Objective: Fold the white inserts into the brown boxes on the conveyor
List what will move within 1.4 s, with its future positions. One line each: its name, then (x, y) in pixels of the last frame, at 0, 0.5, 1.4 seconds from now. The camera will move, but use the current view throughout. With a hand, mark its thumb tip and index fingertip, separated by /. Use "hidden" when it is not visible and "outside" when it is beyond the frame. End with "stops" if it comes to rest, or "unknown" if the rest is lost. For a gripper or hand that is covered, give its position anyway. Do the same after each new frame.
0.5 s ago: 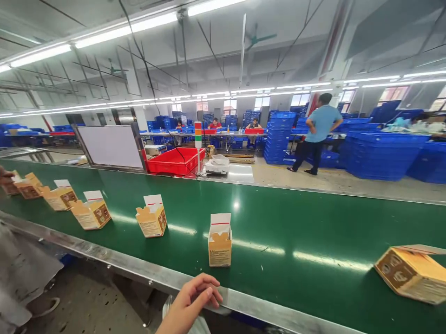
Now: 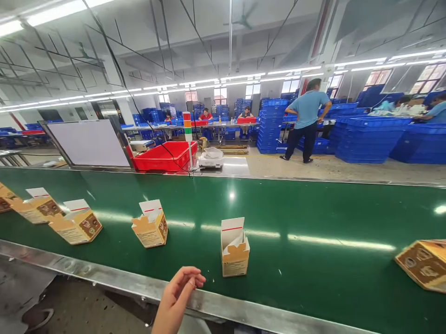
small brown cardboard box with white flaps: (235, 254) (251, 241) (263, 246)
left hand: (197, 279)/(201, 278) (271, 304)/(271, 274) (257, 284)/(237, 260)

